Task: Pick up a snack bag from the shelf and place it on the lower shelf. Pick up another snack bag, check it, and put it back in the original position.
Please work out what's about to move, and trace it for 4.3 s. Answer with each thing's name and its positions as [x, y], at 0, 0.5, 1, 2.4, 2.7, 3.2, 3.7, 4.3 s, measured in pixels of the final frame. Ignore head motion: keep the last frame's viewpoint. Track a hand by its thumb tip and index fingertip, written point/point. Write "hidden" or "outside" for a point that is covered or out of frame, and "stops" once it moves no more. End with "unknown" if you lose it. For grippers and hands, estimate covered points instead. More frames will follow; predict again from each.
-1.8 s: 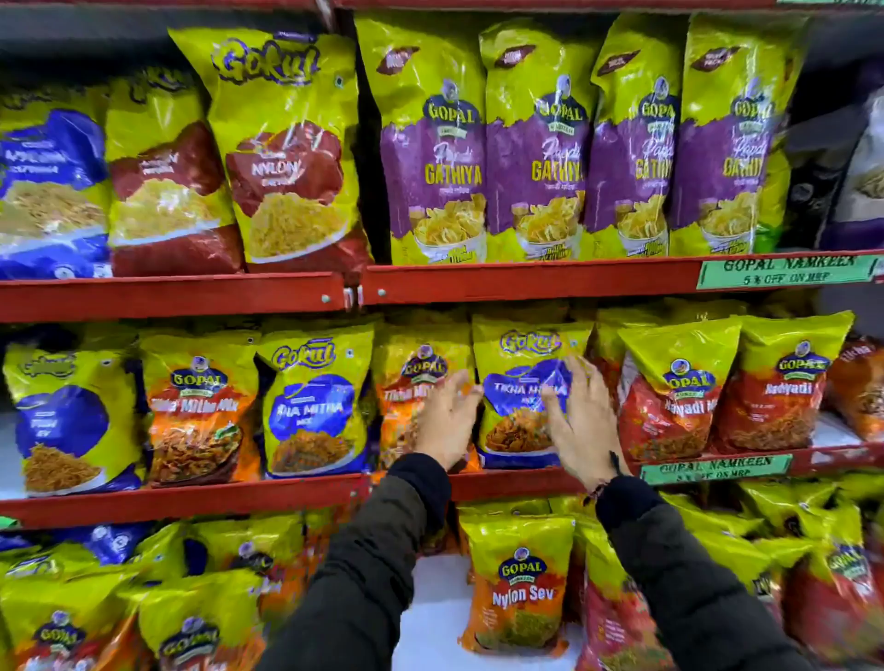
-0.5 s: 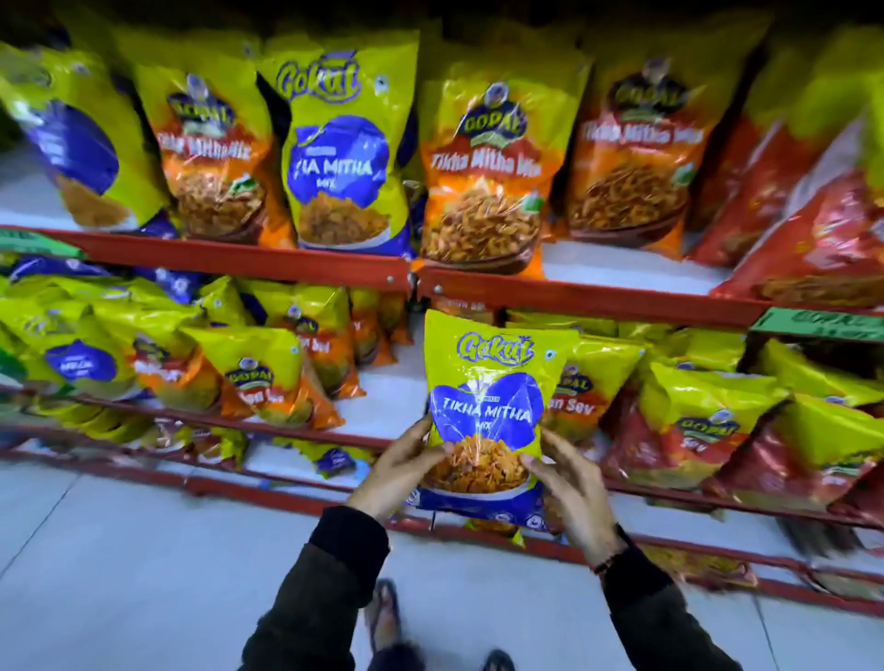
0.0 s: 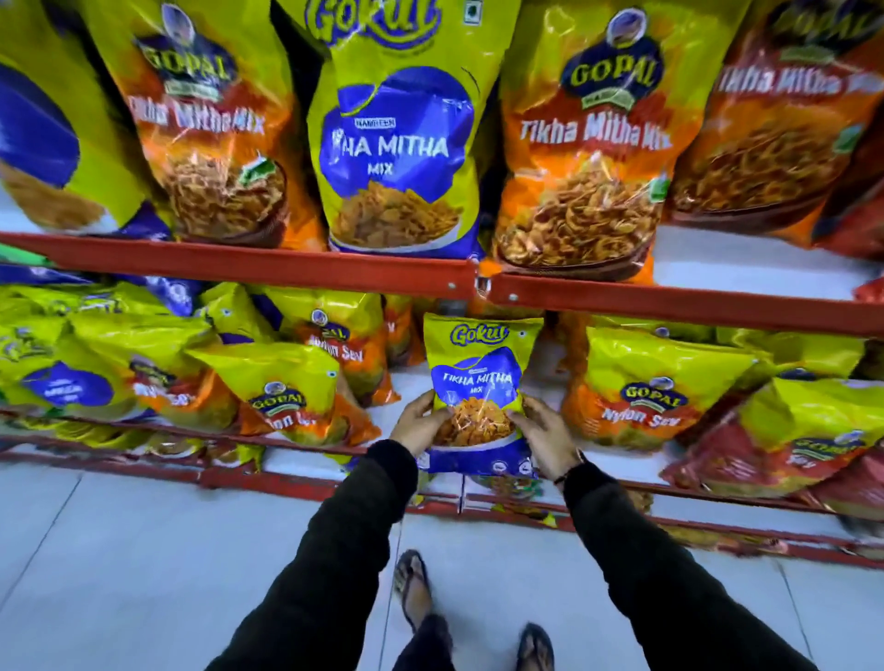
yellow and orange Gopal Tikha Mitha Mix bag: [200, 122] [200, 122] [200, 122] [269, 195] [457, 308] [633, 393] [647, 440] [662, 432]
left hand: [447, 419]/[447, 403] [442, 392]/[429, 368] [217, 213]/[200, 163] [220, 225]/[196, 176] [394, 340]/[356, 284] [562, 356]/[534, 320] [558, 270]/[499, 412] [646, 290]/[570, 365]
right hand: [507, 420]/[502, 402] [502, 386]/[512, 364] [314, 220]/[344, 157] [247, 247]/[345, 167] [540, 359]/[554, 286] outside outside outside

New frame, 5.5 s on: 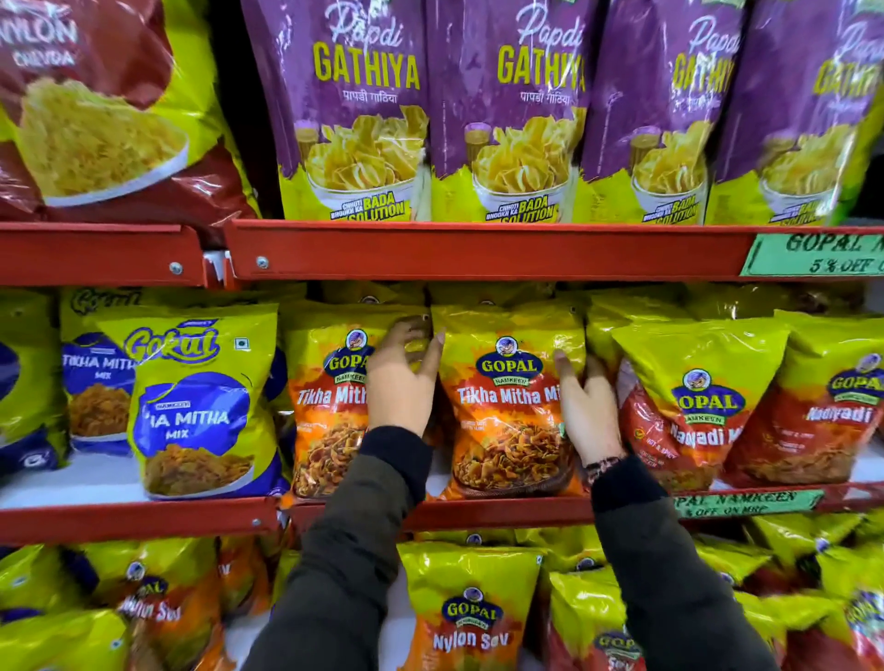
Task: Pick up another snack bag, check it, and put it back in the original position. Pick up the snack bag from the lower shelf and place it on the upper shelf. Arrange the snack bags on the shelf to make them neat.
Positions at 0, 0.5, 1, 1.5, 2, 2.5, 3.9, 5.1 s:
yellow and blue Gokul Tikha Mitha Mix bag: [327, 665] [327, 665] [323, 641] [311, 662] [137, 654] outside [34, 409] [34, 409]
yellow and blue Gokul Tikha Mitha Mix bag: [200, 403] [200, 403] [200, 403] [200, 403] [200, 403] [200, 403] [200, 403] [174, 402]
left hand: [439, 333]/[423, 328] [325, 558]/[339, 546] [275, 579]/[286, 601] [258, 615]/[278, 626] [44, 585]/[106, 620] outside outside [120, 300]/[127, 294]
right hand: [557, 353]/[568, 353] [426, 566]/[421, 546] [349, 602]/[350, 617] [317, 644]/[326, 645] outside/[155, 629] outside/[38, 401] [58, 373]/[73, 343] [273, 312]/[269, 317]

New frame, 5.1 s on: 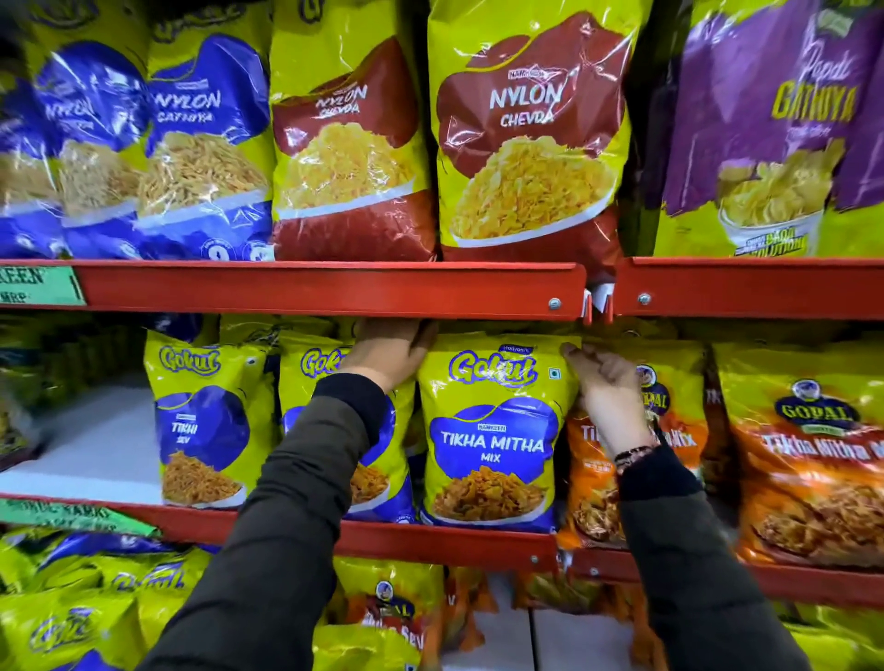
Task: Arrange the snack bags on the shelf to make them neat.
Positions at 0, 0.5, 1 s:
yellow and orange Gopal Tikha Mitha Mix bag: [812, 451] [812, 451] [787, 449]
yellow and blue Gokul Tikha Mitha Mix bag: [493, 432] [511, 436] [523, 438]
left hand: [433, 331]/[417, 324] [543, 335]/[522, 323] [725, 394]/[659, 374]
right hand: [565, 346]/[567, 351] [682, 351]/[679, 347] outside

